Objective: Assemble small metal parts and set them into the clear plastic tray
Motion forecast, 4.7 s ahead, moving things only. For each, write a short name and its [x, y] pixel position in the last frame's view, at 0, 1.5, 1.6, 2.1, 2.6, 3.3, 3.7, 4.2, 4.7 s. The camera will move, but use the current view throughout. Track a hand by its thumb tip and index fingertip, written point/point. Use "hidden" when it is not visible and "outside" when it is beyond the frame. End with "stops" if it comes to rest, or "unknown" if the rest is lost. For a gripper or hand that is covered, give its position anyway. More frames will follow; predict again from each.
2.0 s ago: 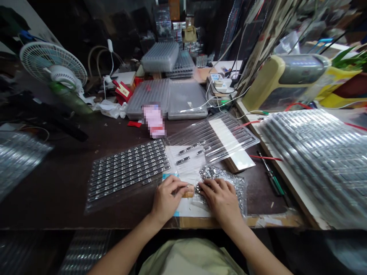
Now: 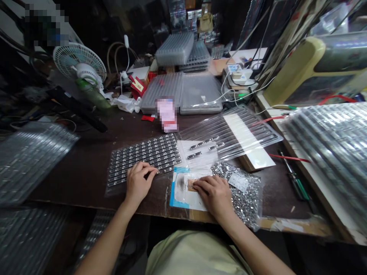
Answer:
small black and silver metal part: [197, 154] [192, 185] [193, 185] [192, 183] [186, 179] [199, 186] [181, 171] [165, 169] hidden
small black and silver metal part: [190, 157] [190, 157] [190, 157] [190, 157] [190, 157] [190, 157] [190, 157] [190, 157] [182, 162]
left hand: [154, 170]/[154, 171] [195, 185]/[198, 183] [196, 185]/[198, 183] [194, 182]/[196, 182] [191, 178]/[193, 177] [204, 187]/[206, 185] [188, 170]/[190, 169] [172, 165]/[174, 164] [184, 163]/[188, 160]
right hand: [195, 183]/[194, 184] [216, 181]/[214, 181] [215, 181]/[213, 182] [205, 183]/[204, 184] [208, 184]/[204, 177] [215, 184]/[213, 184] [217, 185]/[211, 181] [197, 183]/[195, 183] [214, 185]/[207, 179]

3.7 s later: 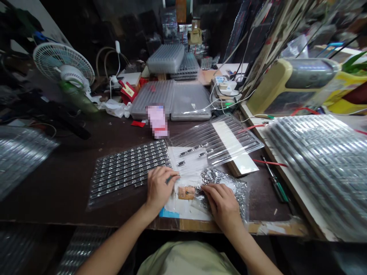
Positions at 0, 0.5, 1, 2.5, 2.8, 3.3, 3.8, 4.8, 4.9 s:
small black and silver metal part: [171, 179] [155, 176] hidden hidden hidden hidden hidden hidden hidden
small black and silver metal part: [181, 163] [181, 163] [172, 169] [175, 185] [176, 186] [188, 192] [190, 193] hidden hidden
left hand: [179, 177]/[180, 176] [162, 172]/[164, 171] [174, 170]/[178, 167] [178, 184]/[179, 183] [180, 185]/[181, 184] [192, 191]/[195, 188] [194, 194]/[197, 193] [182, 153]/[182, 154] [180, 155]/[180, 155]
right hand: [206, 192]/[201, 188] [187, 191]/[185, 191] [204, 192]/[197, 186] [184, 191]/[184, 191] [197, 191]/[192, 186] [202, 190]/[200, 190] [204, 190]/[199, 186] [190, 192]/[186, 187] [200, 190]/[194, 183]

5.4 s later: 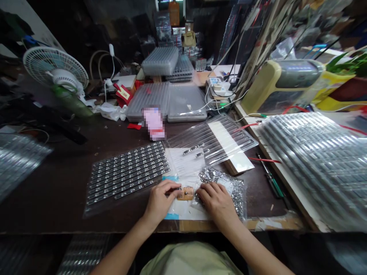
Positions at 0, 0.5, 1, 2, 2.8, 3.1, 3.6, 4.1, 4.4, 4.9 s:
small black and silver metal part: [175, 189] [182, 193] [181, 192] [189, 193] [165, 181] [149, 183] hidden hidden hidden hidden
small black and silver metal part: [186, 151] [186, 151] [186, 151] [186, 151] [186, 151] [186, 151] [182, 152] [162, 188] [167, 187] [176, 190]
left hand: [180, 189]/[182, 186] [186, 193]/[188, 190] [183, 190]/[186, 189] [194, 193]/[196, 191] [172, 178]/[174, 177] [155, 178]/[157, 177] [183, 153]/[183, 153] [168, 189]/[168, 185] [173, 189]/[173, 185] [181, 191]/[183, 188]
right hand: [199, 193]/[197, 192] [203, 191]/[200, 193] [194, 191]/[193, 192] [206, 191]/[201, 188] [197, 193]/[196, 194] [184, 192]/[184, 193] [182, 192]/[188, 194] [182, 192]/[183, 193] [196, 189]/[192, 182] [204, 189]/[202, 186]

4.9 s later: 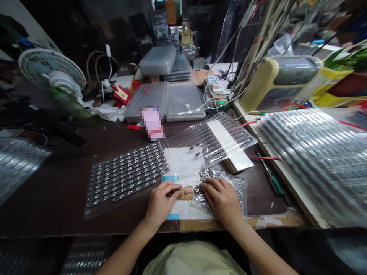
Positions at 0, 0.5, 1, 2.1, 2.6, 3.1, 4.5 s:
small black and silver metal part: [176, 190] [181, 193] [173, 185] [169, 184] [169, 184] [170, 184] [190, 193]
left hand: [181, 191]/[183, 188] [185, 193]/[188, 191] [176, 185]/[178, 184] [172, 184]/[174, 182] [172, 185]/[174, 182] [172, 185]/[174, 182] [194, 193]/[196, 190]
right hand: [204, 188]/[202, 186] [207, 189]/[201, 186] [185, 192]/[183, 192] [189, 190]/[189, 192] [185, 193]/[180, 191] [182, 187]/[180, 184] [204, 189]/[200, 190]

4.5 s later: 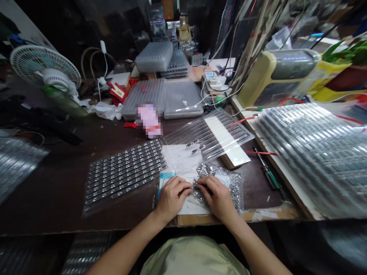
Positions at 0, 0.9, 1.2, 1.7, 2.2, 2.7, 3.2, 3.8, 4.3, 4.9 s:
small black and silver metal part: [187, 189] [153, 177] [145, 180] hidden hidden hidden hidden hidden hidden hidden
small black and silver metal part: [194, 150] [194, 150] [194, 150] [193, 150] [168, 179] [180, 189] [180, 189] [169, 182] stops
left hand: [192, 189]/[194, 186] [158, 173]/[159, 172] [153, 174]/[155, 172] [193, 150]/[192, 151] [173, 181]/[173, 177] [182, 189]/[186, 186] [180, 187]/[184, 185] [172, 181]/[175, 179] stops
right hand: [201, 184]/[198, 185] [185, 188]/[184, 188] [184, 189]/[182, 189] [183, 189]/[181, 186] [204, 187]/[201, 184] [204, 182]/[204, 184] [200, 184]/[195, 182] [206, 179]/[200, 176] [185, 187]/[186, 189] [200, 189]/[190, 183]

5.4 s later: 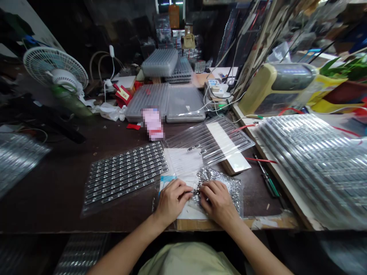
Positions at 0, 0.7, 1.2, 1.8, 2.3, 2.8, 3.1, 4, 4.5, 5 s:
small black and silver metal part: [188, 192] [177, 185] [146, 182] hidden hidden hidden hidden hidden hidden hidden
small black and silver metal part: [192, 148] [192, 148] [192, 148] [179, 154] [178, 189] [181, 193] [181, 192] [178, 187] [191, 191] [190, 195]
thin dark-handled screwdriver: [264, 176] [264, 176] [264, 176] [264, 176] [264, 176] [264, 176] [264, 176] [269, 175] [220, 217] [219, 220]
left hand: [191, 192]/[194, 189] [180, 183]/[183, 181] [154, 177]/[156, 175] [182, 154]/[183, 151] [180, 189]/[182, 187] [184, 193]/[187, 190] [184, 192]/[186, 191] [183, 189]/[181, 184] [196, 193]/[196, 189] [194, 197]/[194, 191]
right hand: [202, 192]/[199, 192] [202, 189]/[197, 188] [184, 191]/[181, 192] [202, 194]/[192, 186] [201, 191]/[198, 190] [204, 186]/[201, 187] [198, 187]/[198, 189] [269, 178]/[262, 170] [232, 231]/[220, 215] [226, 225]/[210, 214]

